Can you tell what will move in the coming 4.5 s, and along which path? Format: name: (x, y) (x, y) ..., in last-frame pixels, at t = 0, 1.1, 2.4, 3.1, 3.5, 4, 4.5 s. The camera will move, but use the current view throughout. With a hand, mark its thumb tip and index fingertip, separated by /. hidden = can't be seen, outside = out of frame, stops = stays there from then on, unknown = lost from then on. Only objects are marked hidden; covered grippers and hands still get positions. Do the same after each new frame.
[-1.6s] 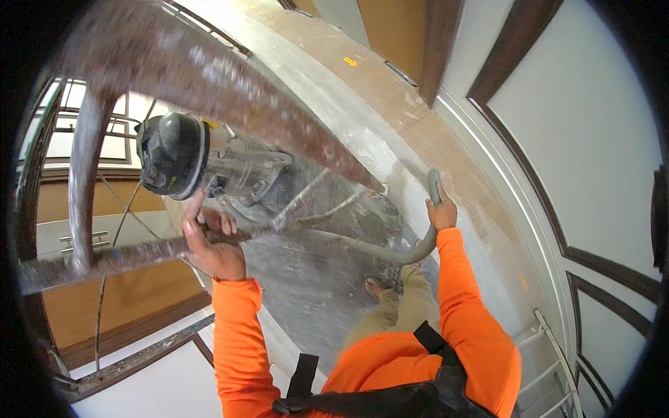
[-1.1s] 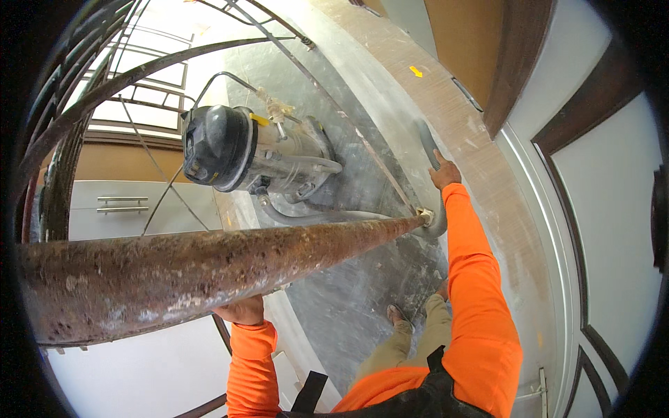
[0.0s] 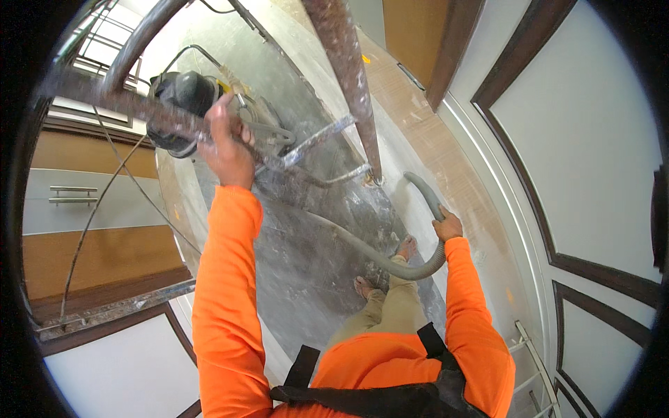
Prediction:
grey corrugated vacuum hose: (402, 272) (395, 201) (399, 262) (401, 316) (399, 249) (382, 178) (379, 203)
left hand: (213, 107)/(233, 94) (192, 137)/(214, 117) (222, 113)/(230, 98) (227, 92)/(236, 90) (213, 108)/(231, 98) (189, 136)/(210, 121) (178, 150)/(198, 147)
right hand: (435, 222)/(443, 204) (409, 144)/(412, 126) (427, 210)/(432, 192) (454, 273)/(465, 258) (424, 201)/(433, 184) (382, 136)/(383, 117) (381, 155)/(376, 142)

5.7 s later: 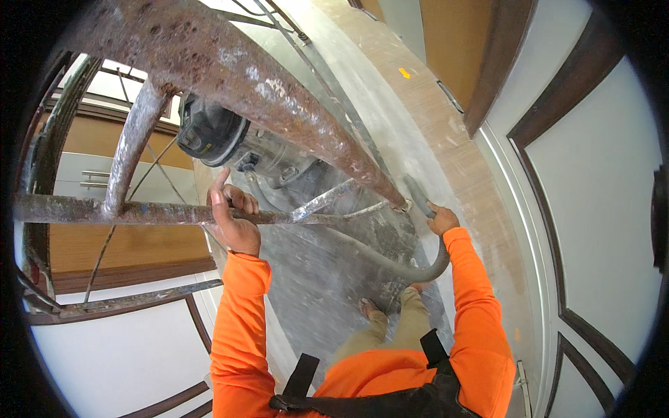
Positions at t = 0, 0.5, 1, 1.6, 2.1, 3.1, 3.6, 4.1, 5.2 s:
grey corrugated vacuum hose: (410, 274) (415, 292) (368, 310) (335, 301) (334, 293) (298, 225) (312, 196) (312, 230) (312, 260)
left hand: (211, 192)/(227, 168) (216, 186)/(232, 163) (273, 209)/(249, 179) (298, 331)/(296, 310) (329, 309)/(327, 282) (283, 232)/(289, 216) (298, 193)/(302, 184) (288, 230)/(297, 218) (282, 257)/(295, 246)
right hand: (429, 221)/(430, 202) (442, 246)/(447, 226) (406, 273)/(418, 257) (360, 269)/(373, 253) (347, 267)/(365, 263) (333, 161)/(350, 160) (345, 139)/(359, 139) (362, 191)/(377, 194) (368, 236)/(380, 240)

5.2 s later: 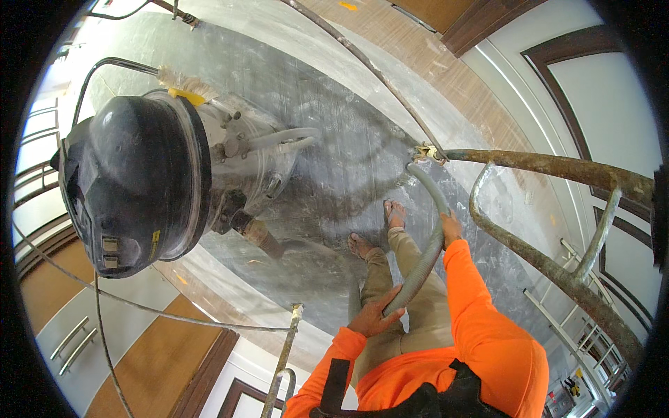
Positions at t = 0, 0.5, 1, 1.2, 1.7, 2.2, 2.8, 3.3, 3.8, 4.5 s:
grey corrugated vacuum hose: (414, 282) (422, 277) (410, 273) (406, 260) (405, 249) (412, 251) (390, 209) (419, 280) (415, 287) (410, 272)
left hand: (402, 312)/(399, 285) (414, 305)/(409, 278) (405, 305)/(398, 276) (402, 301)/(391, 272) (401, 278)/(387, 249) (408, 277)/(396, 249) (393, 228)/(374, 204) (405, 314)/(401, 284) (405, 317)/(400, 285) (397, 305)/(392, 275)
right hand: (443, 212)/(449, 208) (446, 195)/(450, 188) (417, 184)/(422, 175) (403, 162)/(407, 150) (404, 160)/(412, 150) (409, 155)/(415, 147) (369, 121)/(378, 113) (424, 206)/(427, 201) (422, 192)/(427, 186) (424, 190)/(432, 182)

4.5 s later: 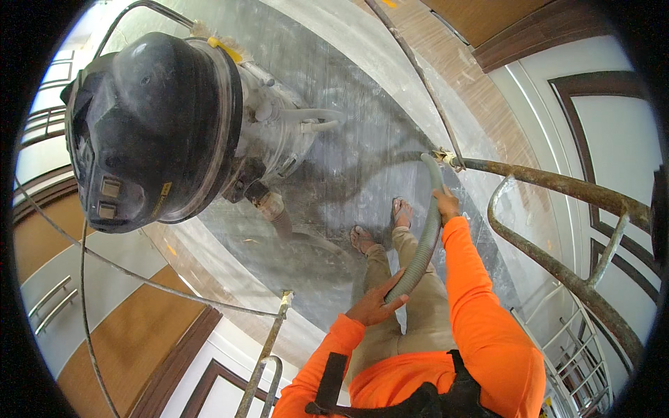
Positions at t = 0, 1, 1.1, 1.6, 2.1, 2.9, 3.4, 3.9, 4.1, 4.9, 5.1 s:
grey corrugated vacuum hose: (415, 270) (405, 267) (403, 272) (432, 303) (466, 288) (459, 298) (421, 307) (445, 327) (429, 323) (468, 317) (488, 316)
left hand: (406, 299)/(402, 269) (399, 296)/(393, 265) (393, 308)/(387, 278) (420, 336)/(419, 308) (466, 317)/(460, 294) (459, 333)/(451, 310) (424, 342)/(409, 320) (438, 360)/(432, 335) (424, 359)/(418, 331) (465, 343)/(461, 315) (477, 340)/(471, 321)
right hand: (435, 191)/(442, 184) (417, 183)/(425, 177) (413, 196)/(420, 189) (453, 238)/(454, 235) (481, 213)/(478, 208) (465, 223)/(463, 216) (400, 228)/(402, 213) (461, 259)/(460, 255) (446, 252)/(445, 244) (492, 251)/(483, 249) (525, 259)/(522, 251)

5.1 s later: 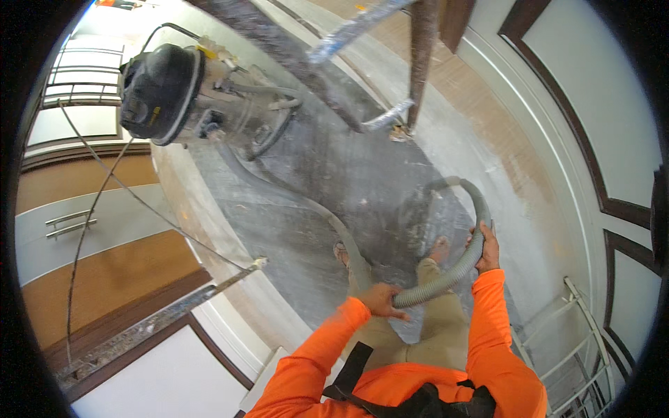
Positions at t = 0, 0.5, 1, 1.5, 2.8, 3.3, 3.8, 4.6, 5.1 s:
grey corrugated vacuum hose: (426, 292) (443, 286) (460, 351) (498, 365) (532, 356) (521, 365) (510, 351) (497, 351) (504, 358)
steel canister vacuum cleaner with black lid: (201, 99) (201, 99) (201, 99) (224, 169) (236, 136) stops
left hand: (405, 318)/(404, 294) (413, 297)/(411, 282) (440, 373)/(437, 358) (478, 386)/(473, 379) (527, 374)/(518, 357) (517, 386)/(509, 364) (501, 371)/(494, 346) (494, 364)/(490, 340) (509, 370)/(506, 346)
right hand: (482, 222)/(484, 218) (526, 195)/(524, 193) (517, 234)/(516, 231) (549, 245)/(546, 243) (563, 237)/(563, 229) (561, 261)/(561, 256) (552, 224)/(553, 214) (562, 281)/(559, 283) (564, 307)/(558, 308)

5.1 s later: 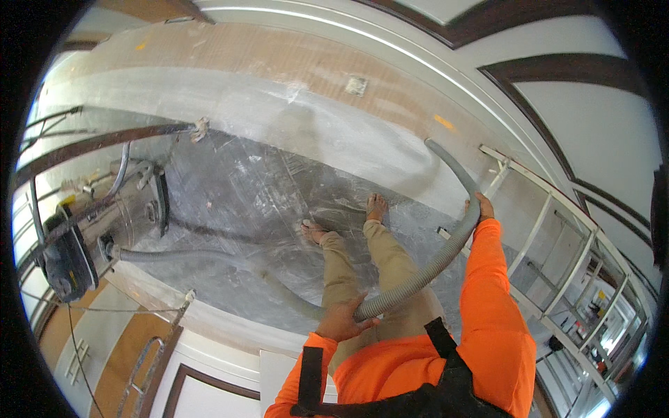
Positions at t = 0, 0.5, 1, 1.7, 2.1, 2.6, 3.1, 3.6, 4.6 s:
grey corrugated vacuum hose: (395, 296) (403, 297) (340, 296) (272, 261) (288, 278) (260, 223) (256, 215) (322, 290) (260, 287)
left hand: (378, 322)/(366, 290) (394, 318)/(382, 287) (325, 327)/(313, 294) (263, 294)/(240, 263) (268, 316)/(260, 280) (239, 261)/(227, 229) (244, 251)/(234, 219) (290, 332)/(289, 292) (251, 322)/(236, 290)
right hand: (478, 191)/(473, 194) (488, 214)/(482, 218) (411, 165)/(409, 171) (255, 85)/(263, 93) (299, 108)/(308, 106) (239, 63)/(252, 64) (220, 65)/(231, 57) (337, 138)/(342, 129) (204, 149)/(214, 127)

